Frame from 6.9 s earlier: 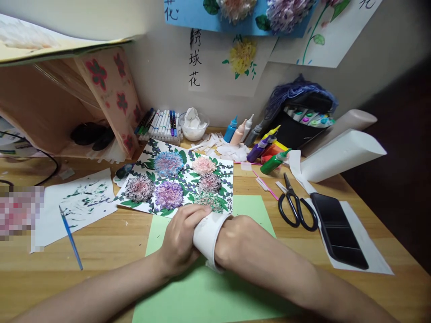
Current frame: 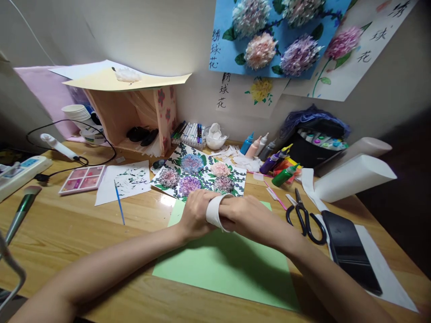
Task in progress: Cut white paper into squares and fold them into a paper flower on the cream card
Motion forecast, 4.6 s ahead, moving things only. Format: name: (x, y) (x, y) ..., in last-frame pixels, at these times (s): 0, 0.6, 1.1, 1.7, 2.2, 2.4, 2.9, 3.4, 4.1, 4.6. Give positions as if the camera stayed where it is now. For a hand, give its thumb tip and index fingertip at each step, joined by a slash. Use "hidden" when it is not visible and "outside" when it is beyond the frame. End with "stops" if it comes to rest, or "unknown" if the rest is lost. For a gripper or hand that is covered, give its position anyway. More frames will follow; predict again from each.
white paper cup with beads: (215, 212) (219, 205) (205, 202) (199, 209) (201, 211) (202, 211) (204, 214) (202, 211) stops
left hand: (226, 219)/(220, 198) (223, 212)/(214, 194) (211, 211)/(203, 189) (203, 215)/(199, 192) (202, 212)/(200, 193) (203, 211)/(201, 195) (206, 215)/(203, 197) (205, 216)/(200, 194) (207, 221)/(201, 193) (204, 212)/(201, 194)

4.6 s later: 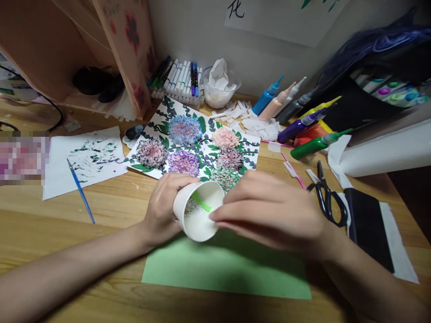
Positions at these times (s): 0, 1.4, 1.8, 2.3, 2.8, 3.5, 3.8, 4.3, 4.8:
right hand: (225, 211)/(216, 216) (234, 184)/(232, 184) (233, 185)/(230, 183) (237, 185)/(235, 184) (236, 187)/(233, 187) (239, 193)/(236, 191) (238, 193)/(236, 192) (239, 191)/(234, 189) (240, 194)/(236, 192)

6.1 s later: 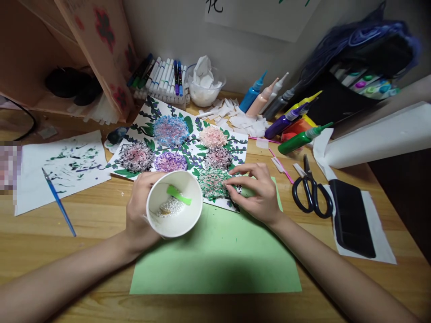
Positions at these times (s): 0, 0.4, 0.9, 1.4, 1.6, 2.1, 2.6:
left hand: (181, 205)/(169, 177) (182, 203)/(171, 180) (183, 203)/(172, 182) (172, 216)/(157, 185) (144, 222)/(113, 183) (34, 124)/outside (31, 111)/outside
right hand: (230, 185)/(226, 184) (226, 185)/(220, 184) (232, 181)/(226, 180) (169, 221)/(160, 224) unknown

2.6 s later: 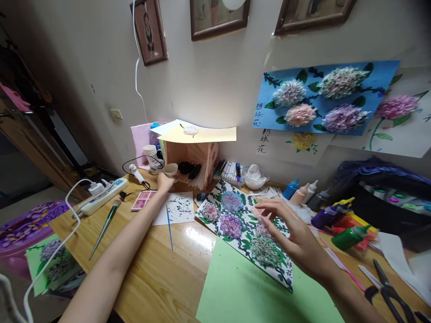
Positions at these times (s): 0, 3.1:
white paper cup with beads: (171, 171) (154, 160)
left hand: (179, 177)/(171, 172) (211, 202)/(209, 202)
right hand: (265, 220)/(256, 209) outside

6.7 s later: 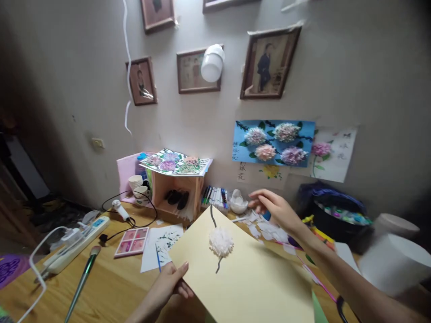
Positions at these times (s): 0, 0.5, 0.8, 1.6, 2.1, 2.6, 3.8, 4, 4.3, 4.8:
cream card with white paper flower: (244, 274) (263, 277) (268, 290) (260, 285) (266, 281) (266, 280) (289, 277) (281, 272) (276, 273) (280, 292)
left hand: (191, 260)/(192, 286) (228, 276)/(233, 309) (208, 257)/(213, 257) (218, 265)/(210, 255) (211, 237)/(212, 235) (203, 233)/(207, 231) (204, 248)/(208, 250) (193, 250)/(198, 251) (197, 254)/(201, 257) (226, 259)/(235, 267)
right hand: (257, 195)/(251, 196) (321, 286)/(312, 280) (319, 301)/(307, 289) (315, 294)/(309, 283) (317, 289)/(307, 273) (318, 289)/(308, 277) (339, 294)/(332, 277) (326, 291)/(325, 278) (322, 292)/(319, 279) (364, 313)/(346, 288)

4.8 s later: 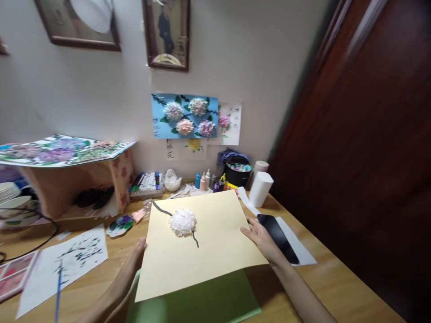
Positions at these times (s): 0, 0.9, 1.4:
cream card with white paper flower: (199, 242) (316, 258) (330, 262)
left hand: (145, 240)/(160, 242) (266, 236)/(268, 246) (247, 223)/(251, 232)
right hand: (241, 225)/(236, 216) (376, 293)/(368, 287) (392, 292)/(376, 277)

